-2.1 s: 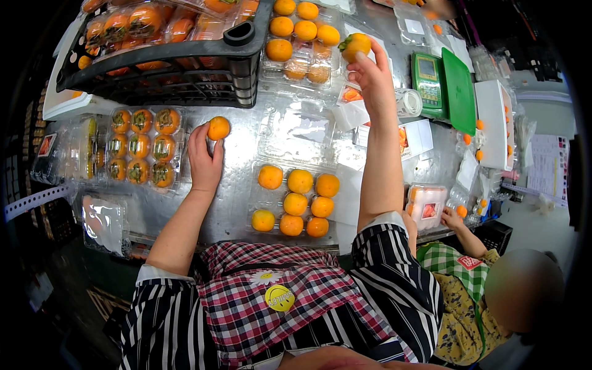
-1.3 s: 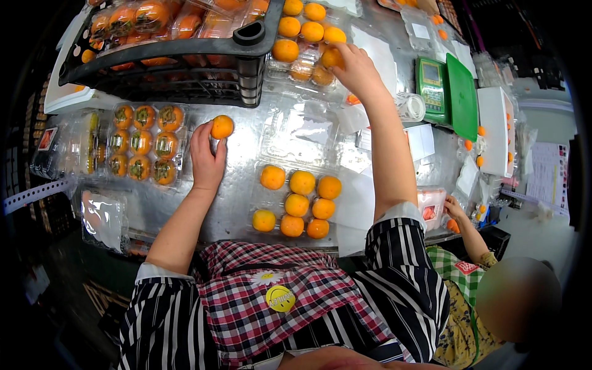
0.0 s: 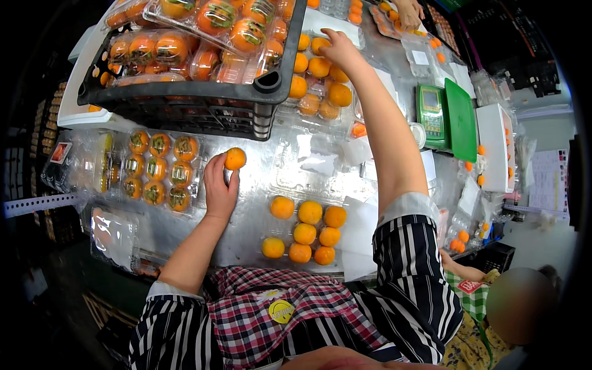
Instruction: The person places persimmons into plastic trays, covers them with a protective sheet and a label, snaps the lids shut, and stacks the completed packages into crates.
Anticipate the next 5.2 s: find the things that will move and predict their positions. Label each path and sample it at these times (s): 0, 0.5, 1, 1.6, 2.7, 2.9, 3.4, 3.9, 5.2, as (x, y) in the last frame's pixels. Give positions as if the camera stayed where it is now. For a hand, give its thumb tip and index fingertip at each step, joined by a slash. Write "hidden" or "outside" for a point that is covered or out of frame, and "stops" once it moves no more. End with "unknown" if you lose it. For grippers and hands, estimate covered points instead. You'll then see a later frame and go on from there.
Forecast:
orange persimmon: (320, 45) (333, 35) (386, 47) (354, 35) (331, 43) (325, 46) stops
orange persimmon: (302, 42) (302, 42) (302, 42) (302, 42) (315, 32) (343, 45) (363, 57) (355, 55) hidden
right hand: (320, 50)/(322, 32) (329, 47)/(338, 27) (386, 61)/(400, 45) (367, 38)/(359, 34) (310, 41)/(315, 21) (339, 61)/(354, 35) (370, 67)/(377, 48) (367, 67)/(367, 42) (319, 48)/(328, 32)

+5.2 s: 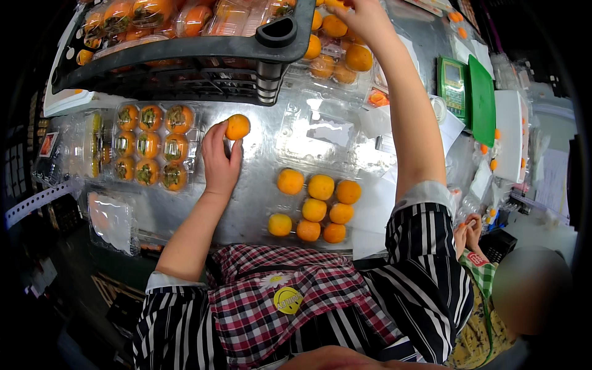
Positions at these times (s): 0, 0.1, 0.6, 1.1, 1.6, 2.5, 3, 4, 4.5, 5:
orange persimmon: (334, 26) (334, 26) (333, 25) (380, 35) (373, 37) (314, 242) (294, 234) (297, 226) (293, 221) (300, 216)
left hand: (238, 143)/(225, 125) (237, 143)/(225, 124) (236, 140)/(224, 121) (237, 138)/(225, 120) (236, 139)/(224, 119) (243, 123)/(232, 104) (258, 116)/(248, 95) (283, 197)/(290, 181) (284, 218)/(284, 196) (281, 210)/(286, 196)
right hand: (330, 7)/outside (334, 21)/(343, 3) (333, 33)/(336, 10) (382, 46)/(382, 22) (390, 42)/(364, 28) (340, 225)/(316, 211) (308, 228)/(301, 203) (300, 226)/(304, 212) (291, 226)/(311, 205) (296, 218)/(315, 195)

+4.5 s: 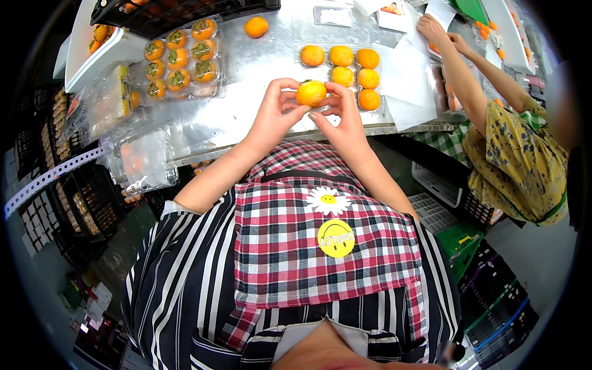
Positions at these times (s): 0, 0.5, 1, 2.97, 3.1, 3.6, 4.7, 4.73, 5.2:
orange persimmon: (311, 93) (316, 91) (316, 70) stops
orange persimmon: (313, 55) (313, 55) (313, 55) (318, 49) (319, 50) (315, 49) (283, 40) (284, 40) (284, 46)
left hand: (306, 109)/(299, 87) (301, 104)/(302, 90) (272, 103)/(274, 95) (304, 56)/(311, 41) (298, 56)/(305, 39) (301, 60)/(313, 41) (268, 41)/(286, 42) stops
right hand: (315, 115)/(328, 86) (319, 109)/(329, 80) (329, 80)/(321, 60) (380, 110)/(383, 103) (380, 111)/(384, 104) (382, 111)/(385, 103) (387, 108)/(389, 102) stops

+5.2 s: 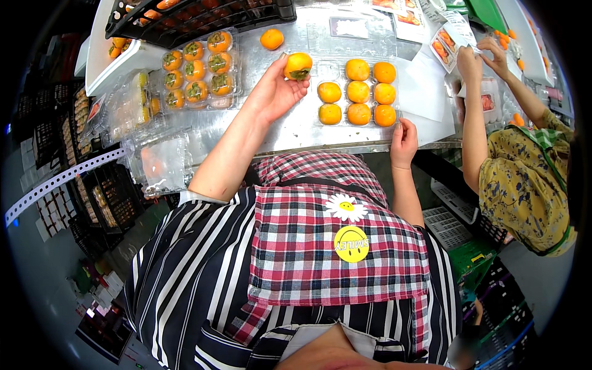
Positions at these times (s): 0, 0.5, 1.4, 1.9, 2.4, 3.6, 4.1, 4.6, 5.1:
orange persimmon: (298, 67) (300, 69) (307, 66) (313, 70) (312, 71) (294, 127) (307, 103) (313, 99) (329, 67)
left hand: (285, 58)/(303, 62) (286, 60)/(310, 73) (290, 66)/(307, 59) (311, 92)/(308, 49) (310, 96)/(305, 51) (294, 115)/(309, 89) (316, 123)/(318, 79) (314, 117)/(313, 87) (291, 99)/(296, 87)
right hand: (399, 126)/(401, 120) (399, 125)/(402, 119) (399, 126)/(401, 120) (399, 126)/(401, 120) (400, 126)/(401, 120) (316, 114)/(313, 104) (327, 112)/(326, 84) (322, 120)/(326, 83) (347, 81)/(341, 58)

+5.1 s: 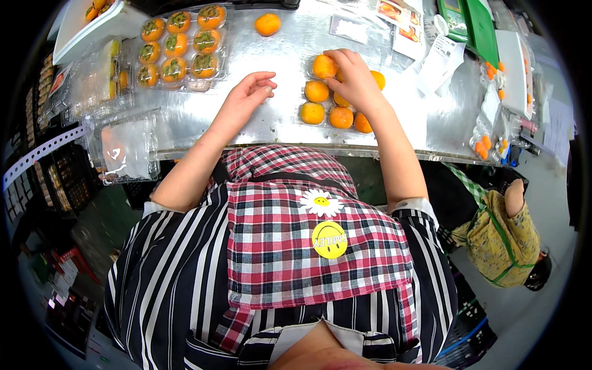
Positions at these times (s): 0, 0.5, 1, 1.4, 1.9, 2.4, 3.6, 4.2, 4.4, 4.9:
orange persimmon: (324, 67) (312, 69) (325, 74) (325, 74) (325, 74) (325, 74) (311, 74) (314, 74) stops
clear plastic clamshell tray with label: (344, 94) (344, 94) (344, 94) (344, 94) (324, 98) (336, 105) stops
left hand: (268, 89)/(275, 76) (268, 99)/(276, 87) (270, 100)/(278, 89) (279, 102)/(283, 105) (266, 107)/(262, 110) (266, 86)/(269, 73) (293, 79)/(304, 62) (294, 81)/(303, 64) (289, 94)/(298, 77) (289, 101)/(295, 85)
right hand: (329, 78)/(328, 54) (329, 78)/(321, 57) (338, 76)/(337, 54) (387, 129)/(385, 125) (352, 125)/(353, 126) (362, 104)/(368, 94) (365, 101)/(363, 80) (367, 108)/(371, 89) (357, 124)/(365, 108) (367, 118)/(377, 107)

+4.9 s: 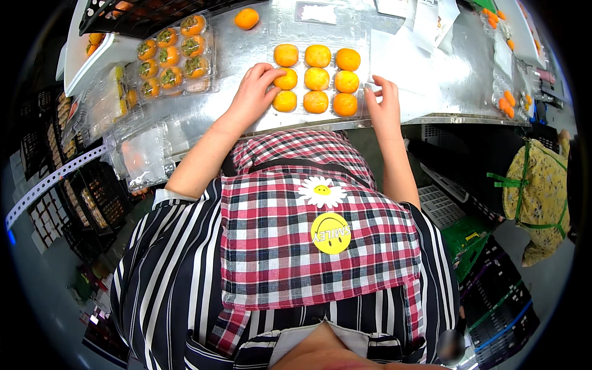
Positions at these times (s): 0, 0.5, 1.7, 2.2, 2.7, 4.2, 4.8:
orange persimmon: (286, 79) (288, 77) (299, 36) (299, 36) (299, 36) (299, 36) hidden
clear plastic clamshell tray with label: (316, 80) (316, 80) (321, 78) (325, 38) (322, 68) stops
white foam protective sheet: (402, 61) (402, 61) (402, 61) (402, 61) (421, 72) (341, 60) (322, 72)
left hand: (280, 91)/(282, 74) (283, 89)/(283, 68) (285, 109)/(264, 84) (294, 58)/(275, 50) (281, 69)/(279, 65) (259, 42)/(261, 33) (281, 72)/(280, 60)
right hand: (365, 91)/(373, 78) (363, 93)/(367, 85) (357, 112)/(378, 91) (376, 76)/(390, 71) (393, 84)/(406, 66) (403, 77)/(394, 72) (385, 76)/(376, 67)

